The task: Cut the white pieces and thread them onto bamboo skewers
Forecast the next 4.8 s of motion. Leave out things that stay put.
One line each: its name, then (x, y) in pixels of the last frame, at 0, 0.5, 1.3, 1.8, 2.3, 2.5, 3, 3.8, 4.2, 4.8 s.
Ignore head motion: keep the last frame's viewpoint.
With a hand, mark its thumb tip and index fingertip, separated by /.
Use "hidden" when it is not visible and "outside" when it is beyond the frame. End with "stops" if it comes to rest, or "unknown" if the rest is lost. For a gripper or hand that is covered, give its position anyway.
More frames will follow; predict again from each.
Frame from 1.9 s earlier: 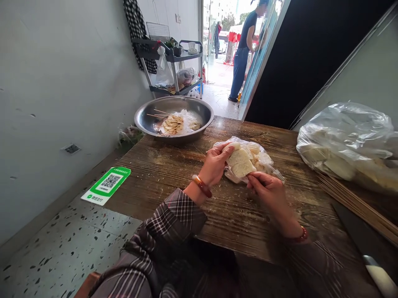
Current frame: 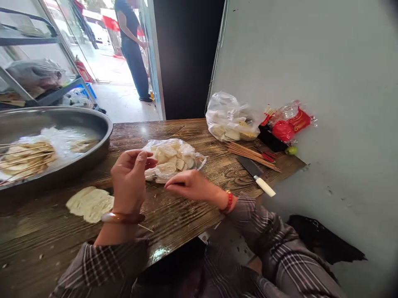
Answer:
thin bamboo skewer: hidden hidden (230, 147) (190, 165) (187, 170) (186, 175) (186, 177) stops
oval white slice: hidden hidden hidden hidden (149, 161) (151, 163) (155, 163) (156, 163) (159, 162) (163, 162)
left hand: (146, 151)/(145, 154) (145, 152)/(147, 163) (156, 159)/(156, 161) (166, 178)/(165, 171) (155, 161)/(150, 159) (158, 162)/(149, 157) (156, 160)/(152, 159) (155, 160)/(155, 160) (160, 160)/(157, 160) (163, 161)/(160, 156)
right hand: (165, 188)/(164, 188) (236, 151)/(234, 152) (215, 138)/(215, 139) (177, 159)/(178, 161) (177, 166)/(178, 168) (174, 170)/(175, 173) (173, 176)/(167, 173) (174, 174)/(166, 171) (174, 174)/(166, 171) (176, 172)/(171, 171)

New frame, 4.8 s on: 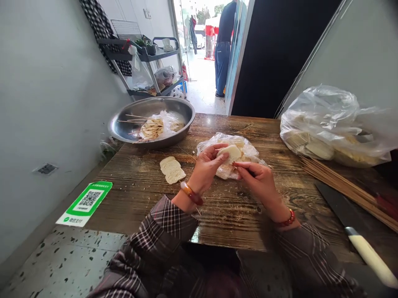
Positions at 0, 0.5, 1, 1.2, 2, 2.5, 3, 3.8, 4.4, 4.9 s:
thin bamboo skewer: (243, 175) (246, 174) (246, 175) (246, 175) (243, 172) (240, 168) (262, 155) (260, 156) (246, 165) (243, 168)
oval white slice: (231, 154) (230, 156) (234, 156) (234, 157) (227, 152) (230, 153) (256, 140) (253, 141) (237, 157) (234, 160)
oval white slice: hidden hidden hidden hidden hidden hidden hidden (227, 149) (216, 143) (213, 142)
left hand: (232, 154)/(229, 147) (230, 154)/(233, 150) (234, 156)/(239, 154) (235, 157)/(240, 155) (225, 149)/(230, 147) (229, 150)/(233, 150) (228, 146)/(227, 144) (229, 153)/(228, 150) (218, 142)/(218, 140) (213, 141)/(215, 139)
right hand: (237, 168)/(232, 165) (239, 170)/(236, 169) (242, 170)/(239, 170) (242, 170)/(240, 172) (237, 170)/(234, 167) (238, 167)/(232, 162) (260, 154)/(255, 148) (259, 154)/(252, 149) (247, 166)/(241, 163) (243, 170)/(238, 166)

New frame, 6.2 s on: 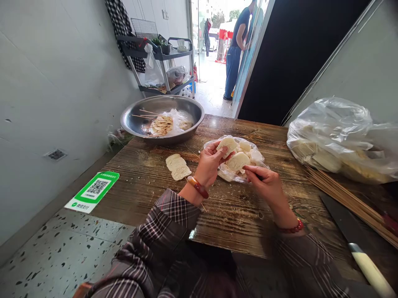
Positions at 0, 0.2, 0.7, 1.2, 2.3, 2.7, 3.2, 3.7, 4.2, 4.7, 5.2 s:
thin bamboo skewer: (246, 171) (248, 170) (249, 171) (252, 172) (252, 174) (252, 173) (248, 170) (251, 168) (265, 159) (263, 159) (258, 163)
oval white slice: (238, 162) (239, 161) (242, 163) (245, 164) (246, 165) (247, 165) (240, 161) (243, 159) (260, 149) (259, 149) (252, 154)
oval white slice: (227, 147) (228, 146) (228, 148) (233, 152) (235, 154) (236, 154) (233, 150) (235, 149) (256, 135) (253, 135) (246, 141)
left hand: (231, 147)/(228, 143) (228, 144)/(228, 140) (233, 146)/(237, 145) (238, 151)/(243, 151) (238, 151)/(245, 155) (240, 153)/(246, 158) (233, 144)/(239, 146) (231, 143)/(236, 141) (231, 154)/(233, 149) (230, 157)/(237, 149) (225, 142)/(218, 142)
right hand: (246, 172)/(241, 168) (247, 172)/(243, 169) (248, 173)/(244, 171) (250, 172)/(246, 174) (250, 172)/(249, 179) (250, 172)/(250, 181) (249, 170)/(243, 167) (253, 168)/(247, 166) (265, 161)/(261, 156) (263, 161)/(258, 157) (258, 165)/(254, 161)

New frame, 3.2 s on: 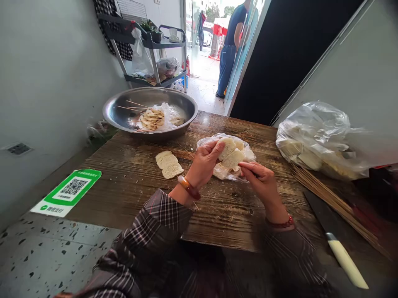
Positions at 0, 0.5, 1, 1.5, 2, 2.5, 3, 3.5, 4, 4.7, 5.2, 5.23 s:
thin bamboo skewer: (241, 168) (245, 166) (259, 158) (259, 157) (253, 162) (242, 168) (242, 168) (240, 168) (242, 169) stops
oval white slice: (233, 159) (239, 158) (257, 148) (257, 148) (249, 153) (236, 161) (236, 161) (234, 161) (235, 162) stops
oval white slice: (227, 148) (232, 148) (255, 134) (253, 134) (244, 140) (227, 152) (228, 152) (227, 152) (228, 153) stops
small white slice: hidden hidden hidden (227, 146) (222, 143) (215, 138) (217, 140) (218, 142) (218, 142) (219, 145) (222, 148) (222, 147)
left hand: (228, 142)/(233, 144) (226, 141)/(230, 139) (224, 152)/(226, 147) (222, 155)/(230, 147) (220, 140)/(212, 140) (211, 135)/(209, 133) (216, 138)/(213, 136) (222, 143)/(215, 140) (222, 142)/(216, 137) (224, 145)/(223, 137) (227, 147)/(226, 141) (227, 147)/(226, 141)
right hand: (242, 168)/(236, 165) (246, 167)/(240, 164) (257, 159)/(253, 154) (255, 159)/(250, 155) (251, 163)/(247, 159) (242, 169)/(238, 167) (242, 169)/(238, 166) (240, 170)/(236, 169) (240, 169)/(238, 170) (243, 169)/(241, 169) (243, 169)/(242, 172) (243, 169)/(241, 173)

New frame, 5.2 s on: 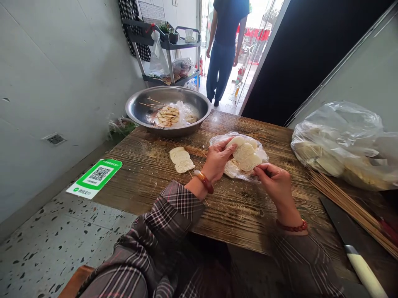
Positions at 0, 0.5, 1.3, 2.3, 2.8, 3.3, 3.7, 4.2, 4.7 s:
thin bamboo skewer: (255, 170) (253, 166) (253, 170) (197, 169) (192, 175) stops
oval white slice: (250, 162) (247, 159) (248, 162) (187, 164) (184, 162) stops
oval white slice: (244, 152) (239, 150) (241, 154) (183, 155) (179, 153) stops
small white slice: (236, 144) (231, 141) (234, 145) (177, 149) (172, 147) stops
thin bamboo skewer: hidden hidden hidden hidden hidden hidden (332, 190) (326, 178) (265, 170)
left hand: (240, 145)/(240, 139) (236, 141)/(235, 136) (238, 144)/(237, 140) (268, 168)/(269, 143) (248, 146)/(248, 131) (240, 139)/(236, 144) (235, 138)/(232, 146) (233, 140)/(230, 145) (227, 143)/(228, 142)
right hand: (255, 169)/(253, 172) (255, 169)/(251, 167) (253, 170)/(251, 170) (194, 165)/(195, 162) unknown

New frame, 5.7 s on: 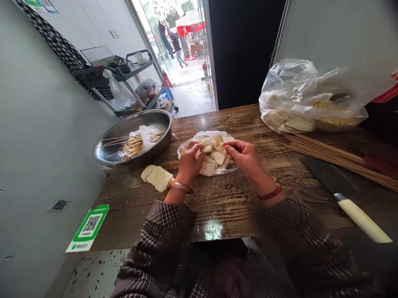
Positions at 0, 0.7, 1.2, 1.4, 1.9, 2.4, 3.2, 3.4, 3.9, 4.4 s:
thin bamboo skewer: (238, 157) (230, 163) (234, 160) (233, 159) (233, 159) (233, 158) (231, 161) stops
rounded white slice: (206, 149) (197, 152) (207, 146) hidden hidden hidden hidden hidden hidden hidden
broad white slice: hidden hidden hidden hidden hidden (199, 152) (200, 146) (209, 148) stops
left hand: (204, 153)/(207, 150) (197, 145)/(199, 145) (205, 150)/(207, 140) (209, 152)/(210, 143) (194, 150)/(194, 149) (201, 158)/(200, 147) (195, 144)/(200, 145) (205, 148)/(209, 147) (209, 152)/(211, 144) (204, 149)/(204, 144)
right hand: (223, 146)/(222, 148) (216, 156)/(216, 155) (222, 151)/(221, 151) (222, 150)/(220, 151) (222, 151)/(221, 151) (220, 151)/(220, 152) (219, 153)/(218, 154) (218, 152)/(217, 153) (221, 149)/(222, 150) (221, 149)/(222, 149)

